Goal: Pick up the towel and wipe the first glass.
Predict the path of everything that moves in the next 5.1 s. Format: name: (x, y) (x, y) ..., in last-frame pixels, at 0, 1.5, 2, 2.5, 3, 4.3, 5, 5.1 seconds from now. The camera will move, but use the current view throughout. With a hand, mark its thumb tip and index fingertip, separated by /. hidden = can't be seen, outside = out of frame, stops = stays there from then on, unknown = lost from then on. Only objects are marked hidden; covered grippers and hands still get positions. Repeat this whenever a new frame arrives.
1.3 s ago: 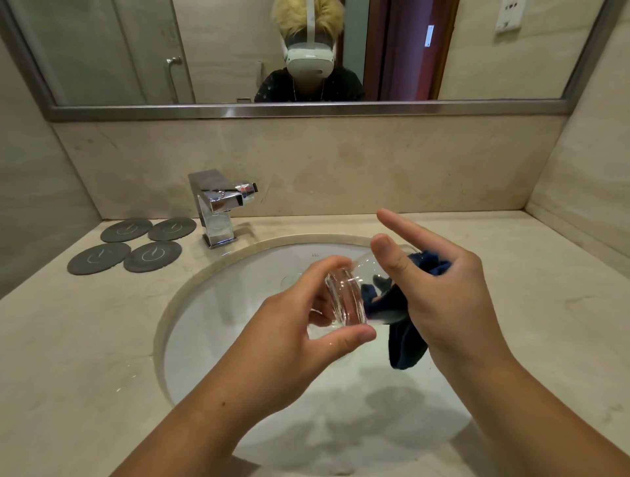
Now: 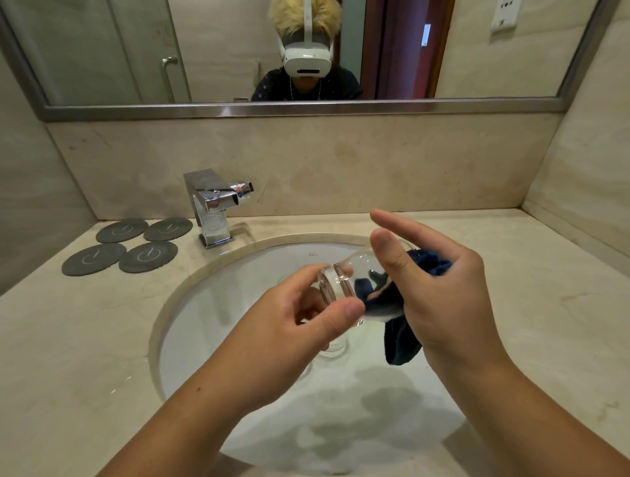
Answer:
clear drinking glass: (362, 285) (357, 288) (358, 293) (362, 292) (363, 297) (372, 293) (336, 274) (331, 272)
dark blue towel: (402, 310) (400, 316) (401, 315) (403, 314) (404, 319) (407, 320) (414, 296) (393, 310)
left hand: (355, 302)/(354, 276) (363, 313)/(352, 270) (346, 287)/(358, 295) (352, 295)/(353, 271) (370, 335)/(353, 263) (363, 340)/(357, 263) (358, 311)/(322, 239) (347, 299)/(316, 236)
right hand: (373, 234)/(368, 210) (372, 235)/(367, 219) (362, 240)/(359, 225) (369, 239)/(366, 227) (367, 237)/(362, 230) (387, 220)/(376, 233) (457, 215)/(423, 225) (428, 228)/(396, 242)

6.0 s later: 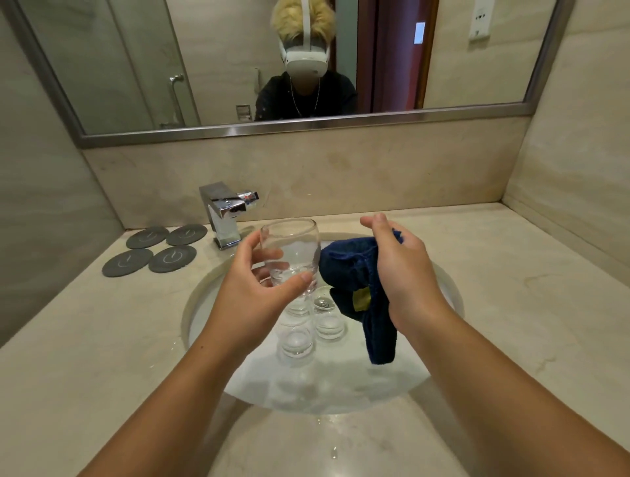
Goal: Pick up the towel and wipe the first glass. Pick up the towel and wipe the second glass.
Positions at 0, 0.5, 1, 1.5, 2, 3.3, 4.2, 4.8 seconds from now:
clear drinking glass: (291, 254) (177, 259) (124, 293) (112, 277) (92, 250) (138, 222) stops
dark blue towel: (364, 287) (244, 288) (209, 310) (210, 315) (205, 314) (203, 291) (255, 260) (346, 296)
left hand: (310, 274)/(271, 226) (181, 265)/(153, 253) (129, 282)/(102, 269) (118, 278)/(98, 262) (95, 236)/(75, 224) (147, 213)/(127, 194) (173, 213)/(174, 206) (311, 331)/(278, 299)
right hand: (377, 210)/(357, 218) (254, 212)/(233, 223) (223, 245)/(203, 254) (221, 247)/(199, 259) (217, 246)/(194, 258) (213, 260)/(197, 265) (270, 204)/(251, 210) (353, 246)/(345, 249)

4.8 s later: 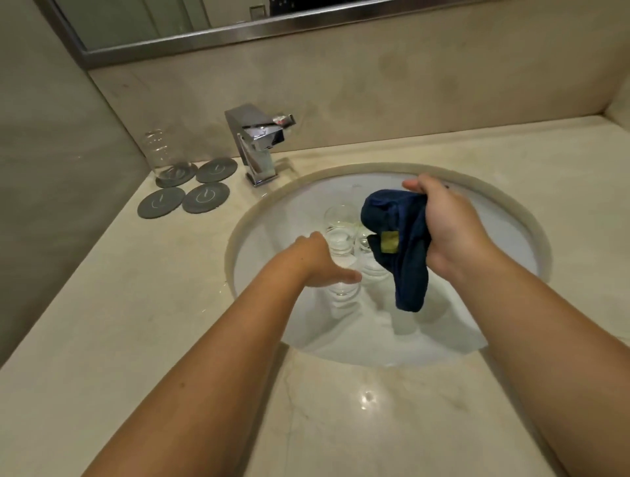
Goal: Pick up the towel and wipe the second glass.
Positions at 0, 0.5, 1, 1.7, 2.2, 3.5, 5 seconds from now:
dark blue towel: (402, 239) (407, 218) (386, 205) (379, 216) (379, 216) (380, 210) (391, 203)
clear drinking glass: (342, 281) (343, 256) (352, 225) (362, 211) (355, 201) (362, 179) (375, 175)
left hand: (360, 275)/(320, 240) (355, 259)/(323, 234) (358, 191)/(335, 196) (363, 195)/(355, 185) (375, 196)/(345, 179) (351, 168)/(340, 175) (369, 199)/(347, 169)
right hand: (414, 179)/(401, 184) (433, 152)/(416, 157) (448, 143)/(379, 149) (387, 153)/(383, 109) (387, 161)/(374, 122) (402, 155)/(398, 111) (426, 141)/(416, 98)

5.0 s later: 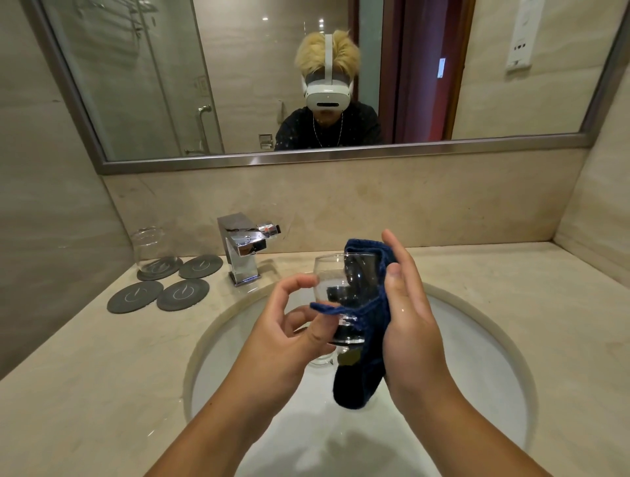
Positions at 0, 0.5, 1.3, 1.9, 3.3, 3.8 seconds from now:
left hand: (340, 316)/(322, 283) (343, 306)/(329, 275) (334, 306)/(321, 285) (341, 321)/(327, 295) (338, 313)/(327, 291) (338, 310)/(333, 298)
right hand: (394, 263)/(384, 227) (384, 265)/(387, 227) (384, 268)/(385, 230) (375, 267)/(375, 230) (367, 270)/(377, 225) (376, 262)/(378, 228)

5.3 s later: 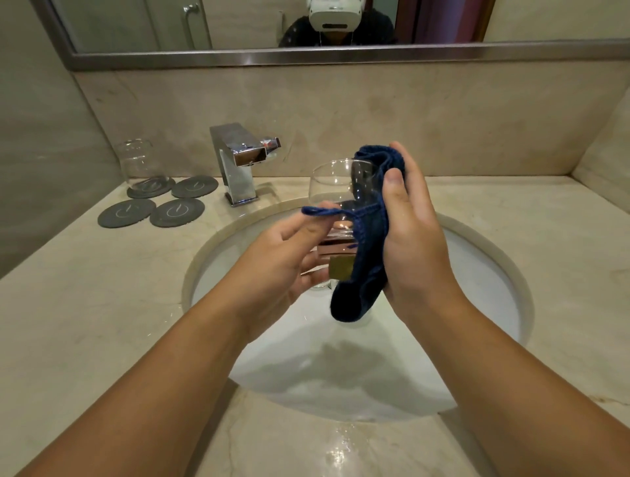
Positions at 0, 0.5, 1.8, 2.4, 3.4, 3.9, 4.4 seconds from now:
dark blue towel: (367, 234) (362, 229) (362, 231) (384, 230) (361, 261) (324, 283) (324, 284)
clear drinking glass: (340, 205) (340, 205) (333, 197) (306, 211) (290, 225) (299, 235) (298, 235)
left hand: (333, 217)/(345, 219) (342, 207)/(338, 207) (328, 198)/(335, 211) (309, 202)/(285, 182) (256, 179)/(277, 203) (264, 183)/(289, 209) (254, 183)/(293, 209)
right hand: (390, 170)/(388, 142) (378, 175)/(393, 133) (384, 163)/(395, 122) (393, 171)/(399, 148) (365, 199)/(383, 202) (317, 220)/(326, 234) (309, 248)/(316, 229)

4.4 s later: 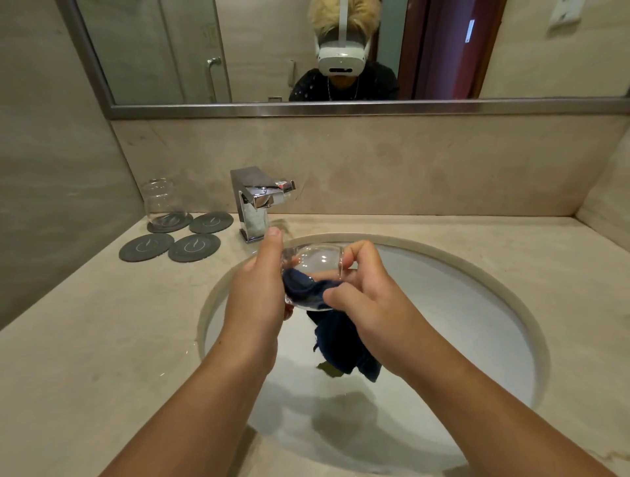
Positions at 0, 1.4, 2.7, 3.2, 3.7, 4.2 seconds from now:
dark blue towel: (340, 327) (377, 328) (379, 318) (390, 317) stops
clear drinking glass: (314, 276) (347, 268) (353, 269) (362, 277) (368, 277) (370, 275)
left hand: (274, 226)/(309, 250) (332, 253)/(337, 234) (335, 263)/(343, 251) (363, 278)/(352, 250) (362, 303)/(356, 246) (361, 280)/(364, 250)
right hand: (325, 291)/(333, 273) (351, 235)/(373, 196) (357, 229)/(363, 203) (372, 225)/(387, 202) stops

